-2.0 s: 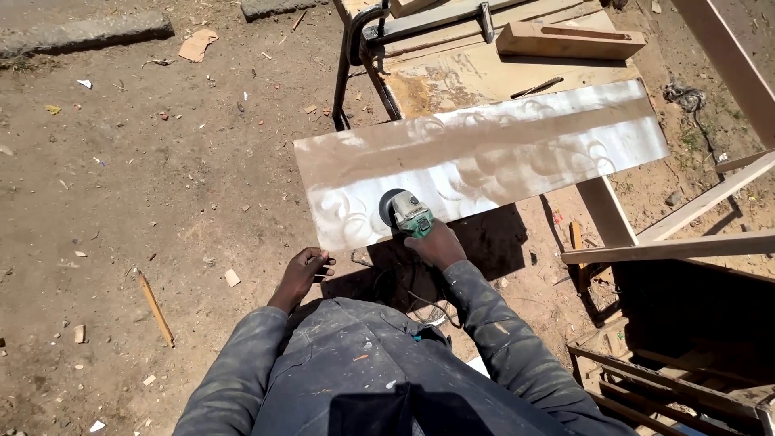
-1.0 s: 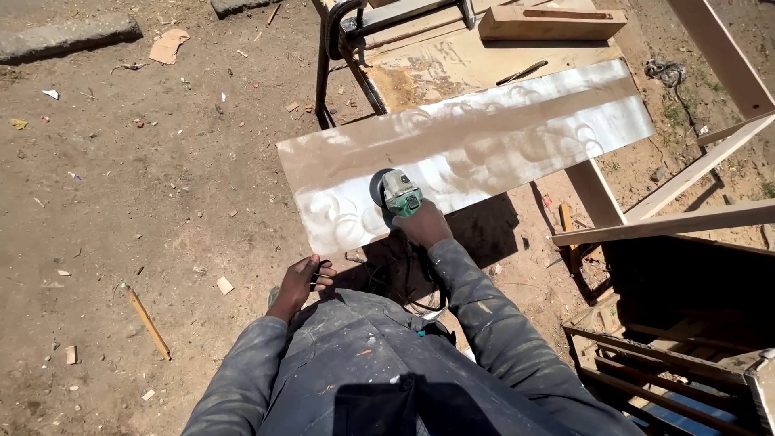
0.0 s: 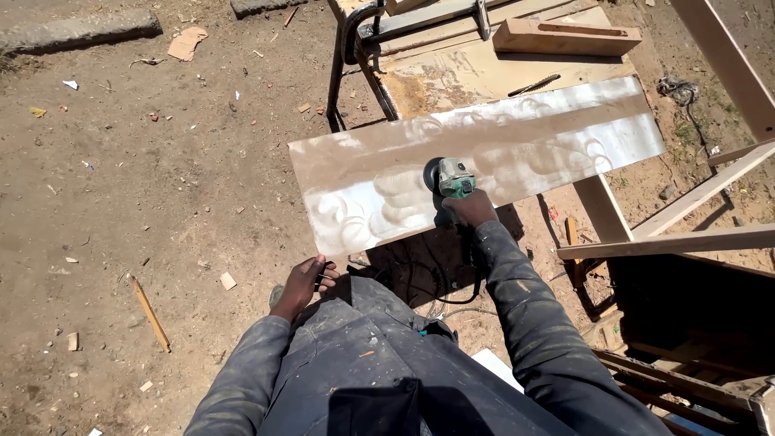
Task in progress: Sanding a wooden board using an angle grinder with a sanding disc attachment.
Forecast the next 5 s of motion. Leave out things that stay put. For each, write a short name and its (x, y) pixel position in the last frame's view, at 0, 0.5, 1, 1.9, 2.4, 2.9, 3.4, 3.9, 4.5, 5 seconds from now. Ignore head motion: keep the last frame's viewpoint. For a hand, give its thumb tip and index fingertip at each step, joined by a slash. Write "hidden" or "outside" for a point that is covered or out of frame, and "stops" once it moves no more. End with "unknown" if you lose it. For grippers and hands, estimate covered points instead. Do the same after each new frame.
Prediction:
green and silver angle grinder: (455, 182) (369, 197) (360, 195) (360, 197) (341, 199) (352, 223) (365, 239) (493, 205) (428, 227) (396, 228)
left hand: (321, 254)/(335, 264) (329, 269)/(333, 262) (323, 285)/(333, 265) (318, 286)/(328, 261) (263, 311)/(268, 296) (249, 363)/(252, 354) (239, 337)/(244, 325) (243, 352)/(247, 344) (261, 304)/(265, 296) (249, 340)/(252, 329)
right hand: (441, 204)/(462, 197) (364, 219)/(388, 198) (354, 219)/(380, 195) (359, 220)/(373, 201) (340, 223)/(360, 200) (347, 247)/(363, 232) (365, 263)/(379, 247) (476, 219)/(497, 224) (415, 250)/(432, 242) (386, 252)/(404, 241)

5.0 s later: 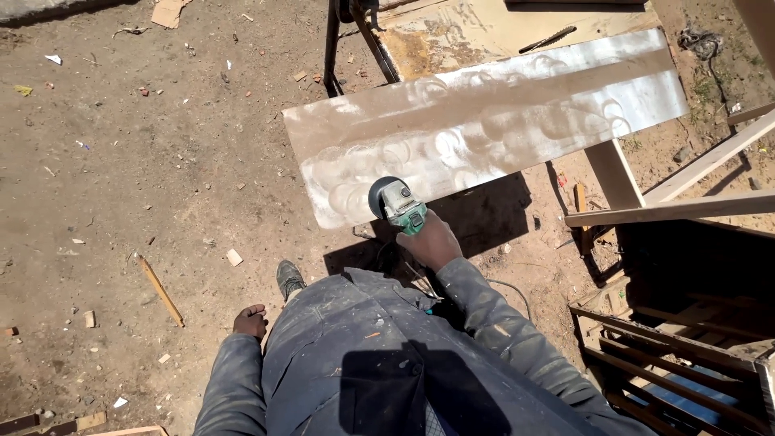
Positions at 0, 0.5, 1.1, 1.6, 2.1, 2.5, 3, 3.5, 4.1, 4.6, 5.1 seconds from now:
green and silver angle grinder: (403, 210) (416, 210) (335, 201) (365, 177) (493, 149) (463, 162) (474, 152) (500, 143) (493, 150) (424, 164) (391, 168)
left hand: (260, 319)/(263, 308) (255, 325)/(258, 314) (256, 337)/(257, 324) (261, 333)/(262, 323) (258, 314)/(258, 308) (263, 310)/(263, 305) (262, 308)/(268, 304) (257, 300)/(263, 295) (297, 239)/(306, 240) (319, 248)/(318, 232) (313, 253)/(316, 231)
right hand: (394, 234)/(412, 222) (405, 238)/(424, 225) (340, 228)/(355, 204) (362, 202)/(380, 183) (474, 166)/(498, 169) (450, 185)/(471, 181) (463, 176)/(473, 181) (484, 163)/(495, 171) (480, 171)/(495, 170) (418, 189)/(434, 176) (387, 195)/(404, 180)

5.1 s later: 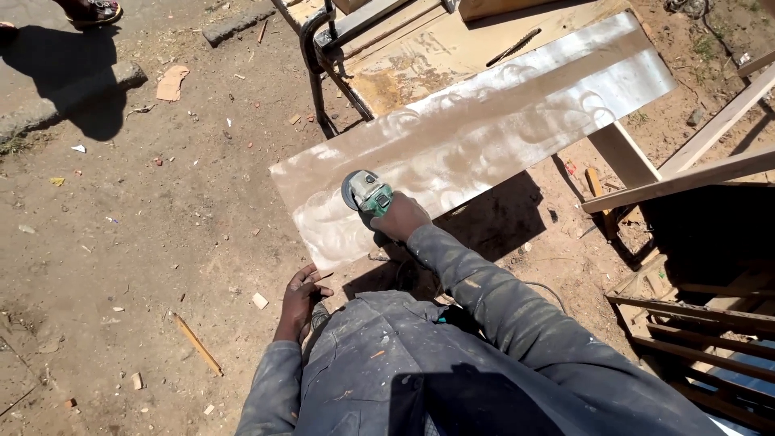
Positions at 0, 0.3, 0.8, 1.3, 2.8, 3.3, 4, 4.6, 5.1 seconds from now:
green and silver angle grinder: (372, 196) (405, 178) (353, 212) (386, 201) (470, 196) (508, 148) (470, 82) (443, 102) (427, 105)
left hand: (316, 289)/(317, 266) (315, 293)/(319, 269) (315, 293)/(320, 267) (313, 296)/(318, 270) (309, 284)/(317, 266) (320, 273)/(319, 266) (341, 251)/(341, 264) (335, 256)/(338, 269) (338, 261)/(340, 271)
right hand: (371, 223)/(389, 204) (400, 203)/(416, 189) (354, 238)/(370, 218) (380, 227)/(402, 207) (457, 221)/(479, 213) (492, 168)/(515, 168) (465, 103)/(478, 100) (446, 122)/(455, 117) (429, 129)/(437, 122)

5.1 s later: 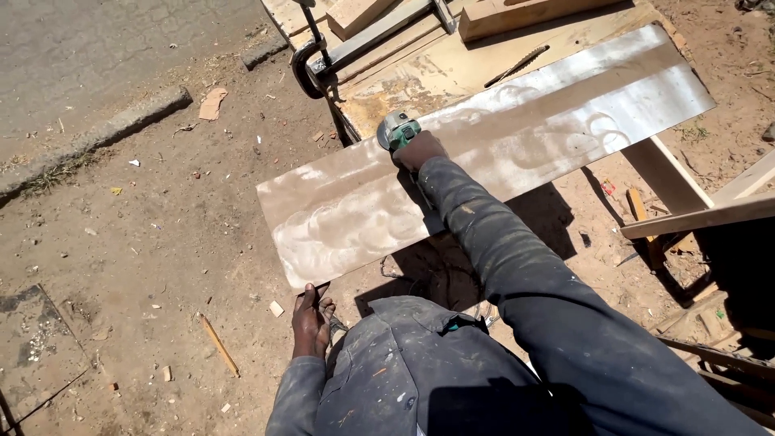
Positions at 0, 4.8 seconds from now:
green and silver angle grinder: (400, 133) (389, 187)
right hand: (400, 158)/(413, 150) (386, 216)/(403, 202)

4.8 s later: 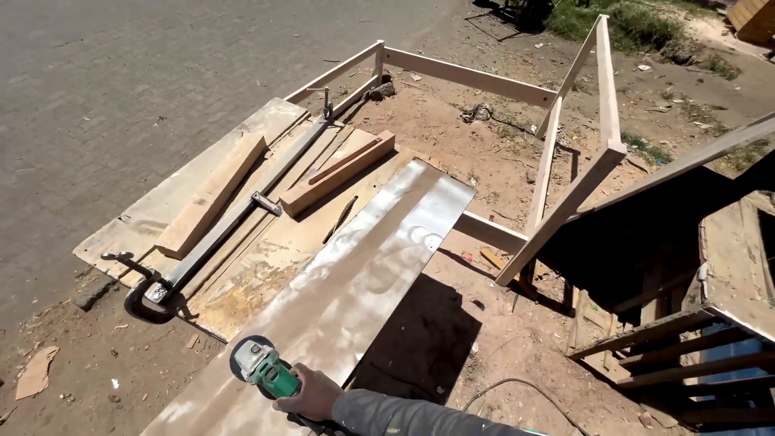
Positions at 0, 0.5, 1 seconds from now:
green and silver angle grinder: (269, 372) (269, 378) outside
right hand: (274, 403)/(290, 377) (264, 414)/(292, 389) outside

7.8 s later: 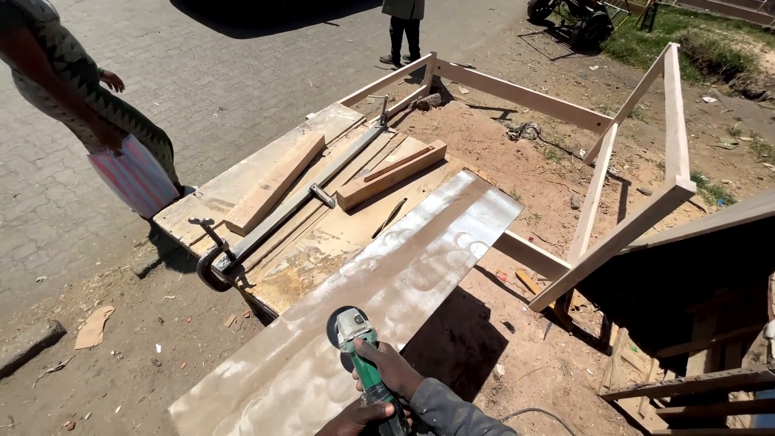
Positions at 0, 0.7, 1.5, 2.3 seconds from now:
green and silver angle grinder: (363, 357) (360, 357) (359, 364) (368, 376)
left hand: (395, 397)/(408, 402) (390, 395)/(403, 394) (392, 398)/(406, 401) (404, 420)/(414, 417)
right hand: (354, 342)/(352, 365) (346, 336)/(344, 359) (351, 341)/(347, 369) (362, 360)/(354, 380)

